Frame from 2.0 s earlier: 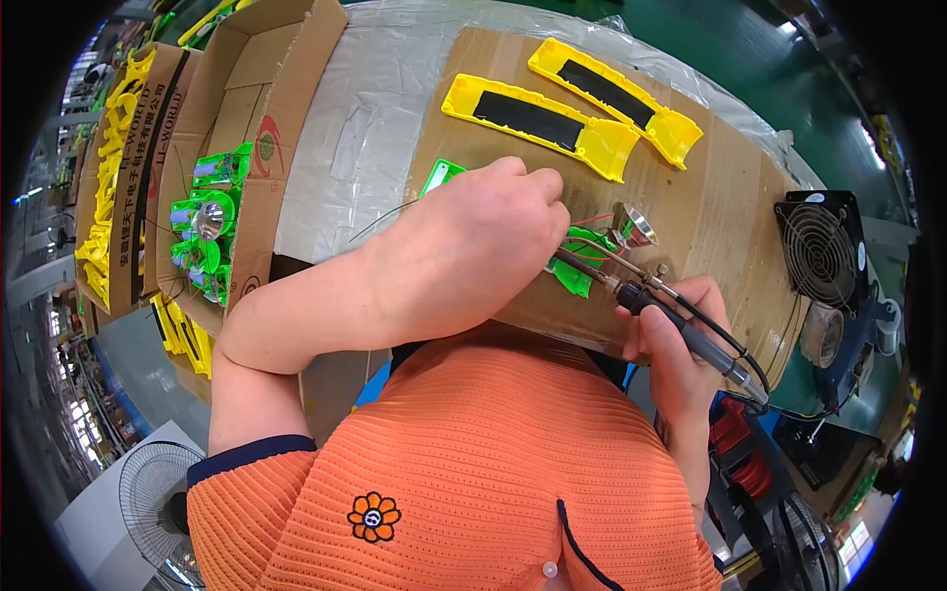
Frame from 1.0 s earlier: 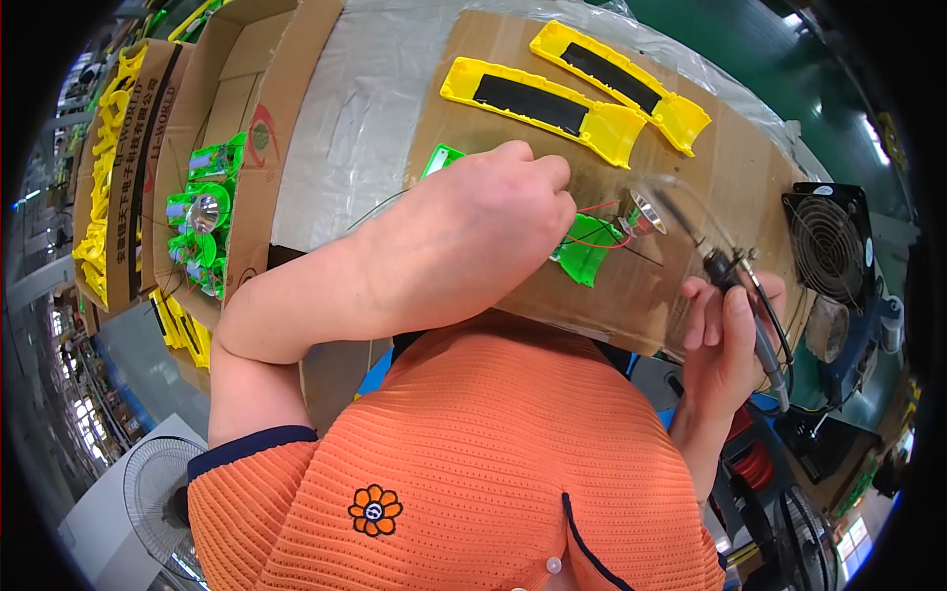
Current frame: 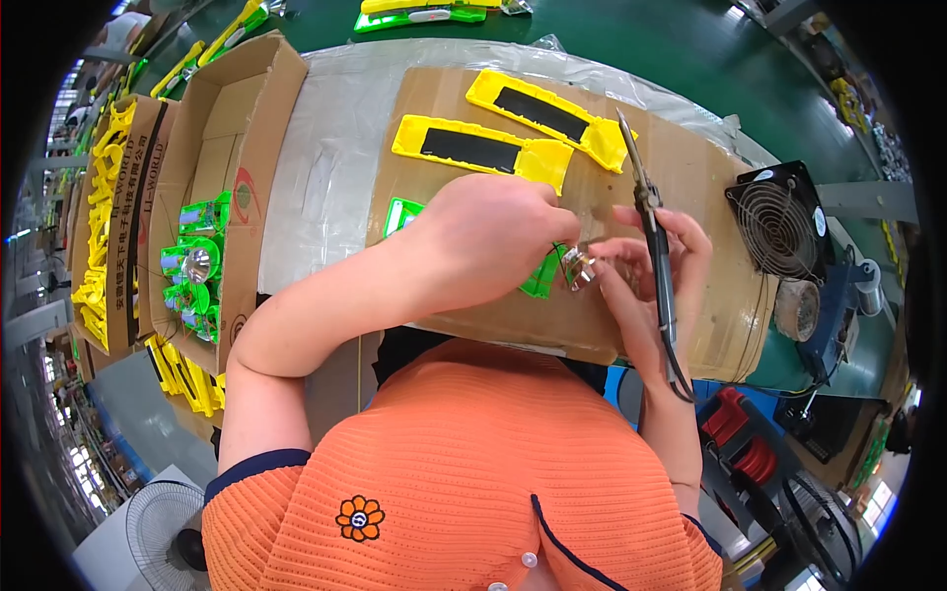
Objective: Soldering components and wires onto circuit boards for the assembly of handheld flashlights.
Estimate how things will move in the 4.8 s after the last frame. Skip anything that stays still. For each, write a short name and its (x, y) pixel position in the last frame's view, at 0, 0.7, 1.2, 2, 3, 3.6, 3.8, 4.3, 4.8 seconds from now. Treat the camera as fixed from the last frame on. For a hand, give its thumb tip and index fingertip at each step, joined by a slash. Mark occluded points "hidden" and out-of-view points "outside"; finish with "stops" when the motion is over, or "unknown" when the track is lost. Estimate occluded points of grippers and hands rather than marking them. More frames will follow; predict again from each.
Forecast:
soldering iron: (648, 204) (653, 247) (670, 210) (683, 313) (660, 312) (663, 309) (665, 309) (697, 320) (679, 302)
yellow casing with black panel: (481, 152) (481, 148) (533, 194) (613, 289) (612, 287) (612, 287) (612, 287) (612, 287) (598, 259)
green flashlight body with circuit board and reflector: (533, 273) (541, 305) (541, 305) (541, 305) (541, 305) (541, 305) (541, 305) (541, 305) (587, 329)
left hand: (540, 245)/(551, 237) (534, 188)/(536, 174) (462, 188)/(476, 169) (565, 255)/(573, 252) (563, 254)/(560, 252) (562, 256)/(558, 252) (562, 256)/(558, 252) (561, 257)/(552, 251) (585, 302)/(593, 293)
right hand: (599, 266)/(655, 209) (597, 310)/(664, 257) (666, 242)/(686, 210) (698, 318)/(699, 308) (673, 318)/(682, 307) (679, 316)/(685, 307) (681, 316)/(687, 307) (712, 330)/(712, 323) (697, 319)/(697, 308)

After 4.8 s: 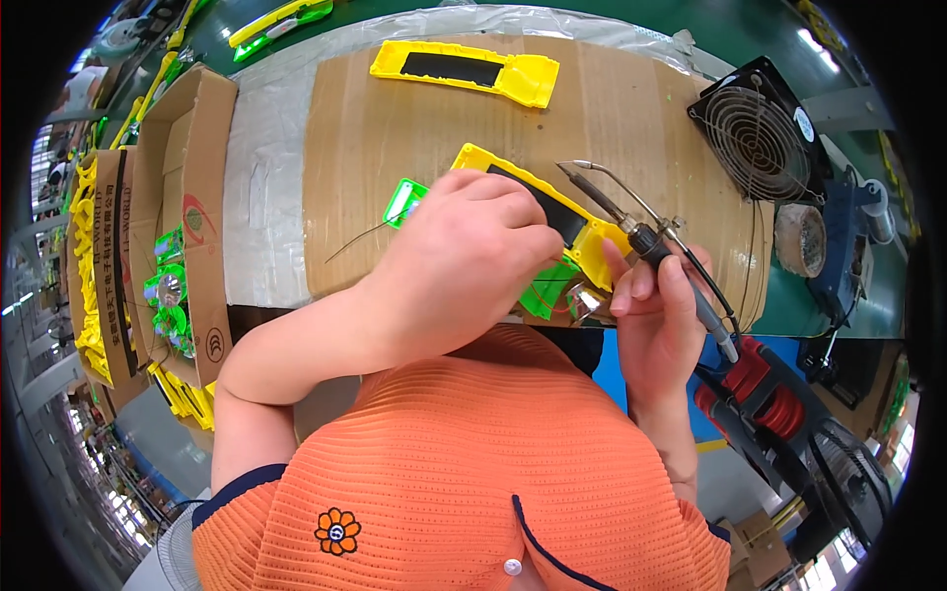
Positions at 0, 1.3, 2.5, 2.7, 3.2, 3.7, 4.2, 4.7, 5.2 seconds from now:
soldering iron: (647, 242) (656, 275) (670, 233) (683, 285) (635, 302) (625, 308) (610, 308) (643, 304) (697, 254)
yellow casing with black panel: (545, 208) (516, 180) (516, 180) (516, 180) (516, 180) (516, 180) (516, 180) (516, 180) (519, 205)
green flashlight body with circuit board and reflector: (536, 288) (501, 252) (501, 252) (501, 252) (501, 252) (501, 252) (501, 252) (501, 252) (489, 255)
left hand: (528, 258)/(536, 246) (545, 223)/(526, 222) (513, 223)/(499, 214) (433, 304)/(412, 296) (418, 239)/(431, 220) (469, 266)/(475, 254) (471, 265)/(475, 254) (470, 266)/(473, 253) (445, 191)/(464, 161)
right hand: (671, 260)/(671, 247) (670, 291)/(684, 277) (685, 251)/(693, 235) (702, 302)/(703, 286) (654, 320)/(661, 300) (650, 313)/(656, 302) (627, 316)/(640, 302) (659, 316)/(672, 305) (716, 269)/(712, 269)

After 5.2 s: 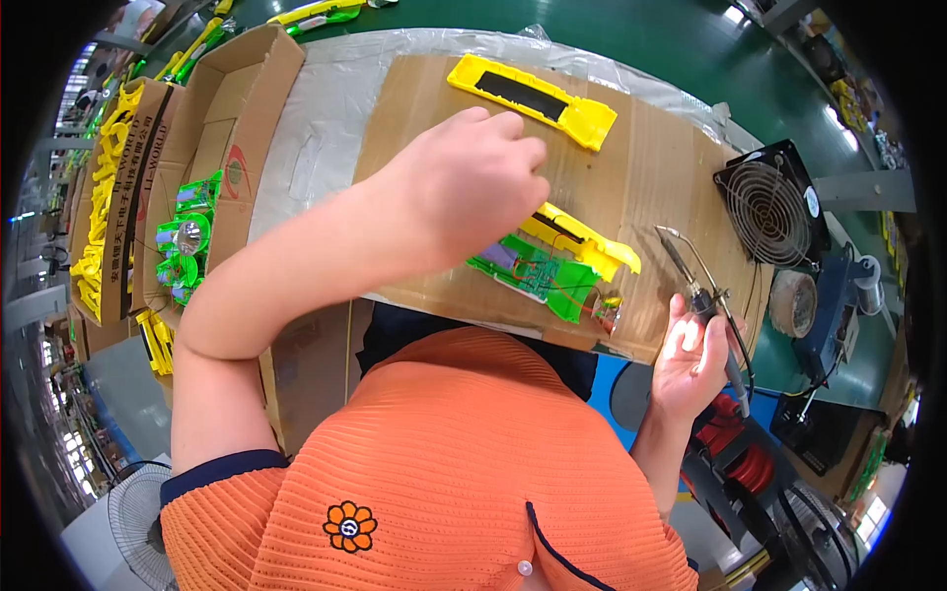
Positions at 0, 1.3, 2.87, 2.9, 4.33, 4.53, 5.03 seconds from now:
soldering iron: (703, 304) (717, 297) (626, 323) (624, 321) (590, 296) (601, 299) (693, 289)
yellow casing with black panel: (562, 232) outside stops
green flashlight body with circuit board and reflector: (530, 270) outside stops
green flashlight body with circuit board and reflector: hidden hidden (487, 247) (488, 245) (504, 256) stops
left hand: (500, 205)/(522, 182) (307, 129)/(314, 121) (478, 238)/(481, 220) (483, 242)/(486, 223) (469, 250)/(474, 241) (466, 251)/(470, 245) (461, 247)/(465, 240)
right hand: (717, 319)/(714, 319) (736, 309)/(707, 328) (648, 335)/(652, 322) (645, 332)/(649, 319) (605, 303)/(619, 301) (617, 305)/(629, 300) (717, 298)/(703, 290)

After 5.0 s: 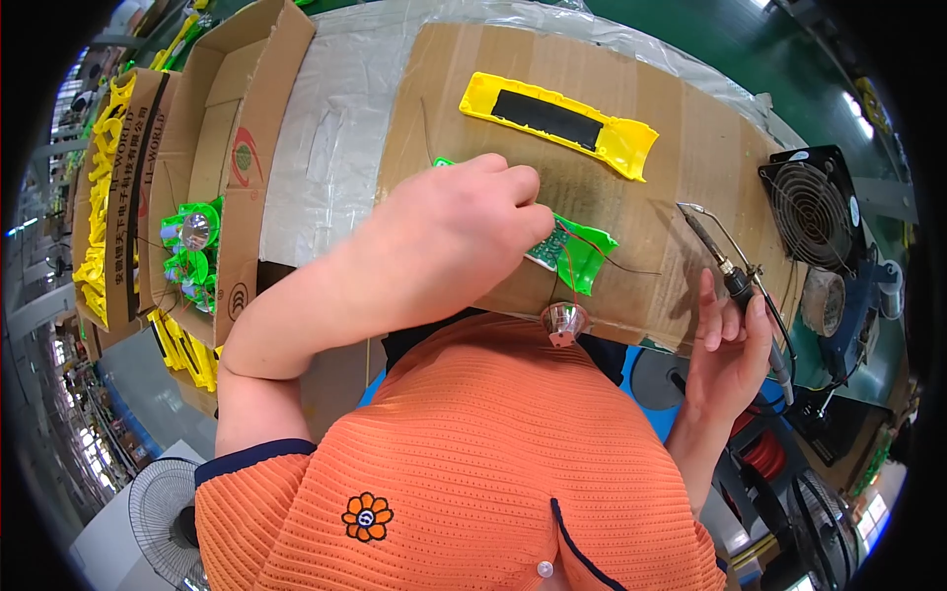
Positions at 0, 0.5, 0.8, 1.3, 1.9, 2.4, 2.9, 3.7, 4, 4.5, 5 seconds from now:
soldering iron: (738, 287) (742, 286) (743, 254) (740, 224) (723, 224) (712, 221) (706, 274) (687, 274) (697, 273) (726, 286) (733, 289)
yellow casing with black panel: (556, 121) (556, 121) (556, 121) (605, 180) (599, 183) (607, 186) (640, 252) (645, 250) stops
left hand: (506, 237)/(511, 229) (594, 235)/(628, 218) (595, 229)/(611, 220) (553, 168)/(555, 155) (632, 329)/(624, 325) (544, 172)/(548, 157) (591, 211)/(593, 213) (590, 210)/(585, 214) (588, 210)/(587, 213) (589, 207)/(586, 212) (583, 266)/(597, 258)
right hand: (761, 298)/(748, 288) (765, 296)/(749, 298) (765, 269)/(757, 267) (758, 244)/(759, 235) (738, 237)/(742, 227) (731, 237)/(736, 231) (727, 277)/(728, 271) (705, 280)/(712, 274) (715, 277)/(721, 271) (744, 293)/(743, 286) (750, 301)/(748, 296)

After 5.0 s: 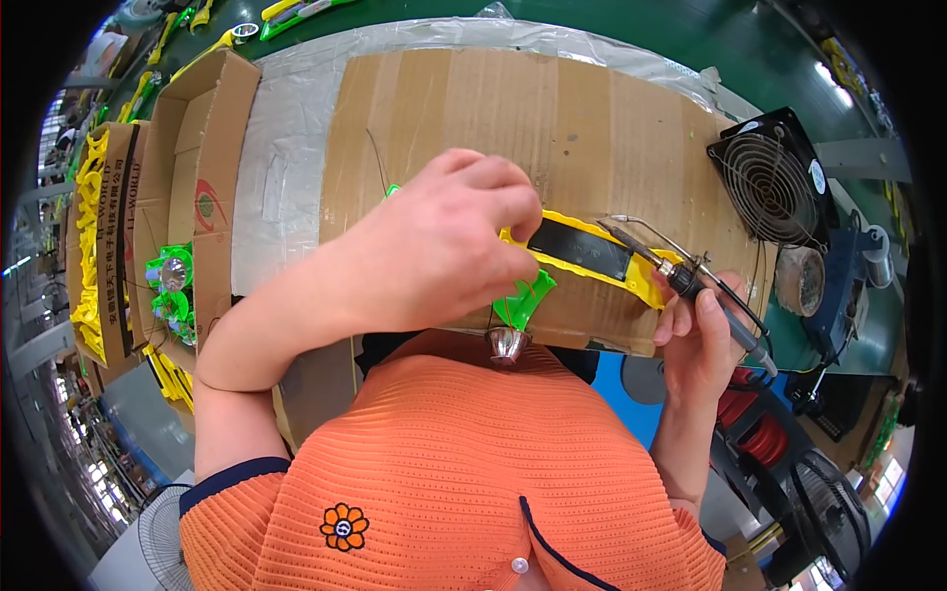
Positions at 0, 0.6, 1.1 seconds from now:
soldering iron: (685, 281) (698, 305) (666, 304)
left hand: (508, 277)/(520, 268) (559, 258)/(556, 251) (557, 252)/(549, 248)
right hand: (705, 291)/(703, 286) (720, 312)/(728, 305) (678, 316)/(694, 301)

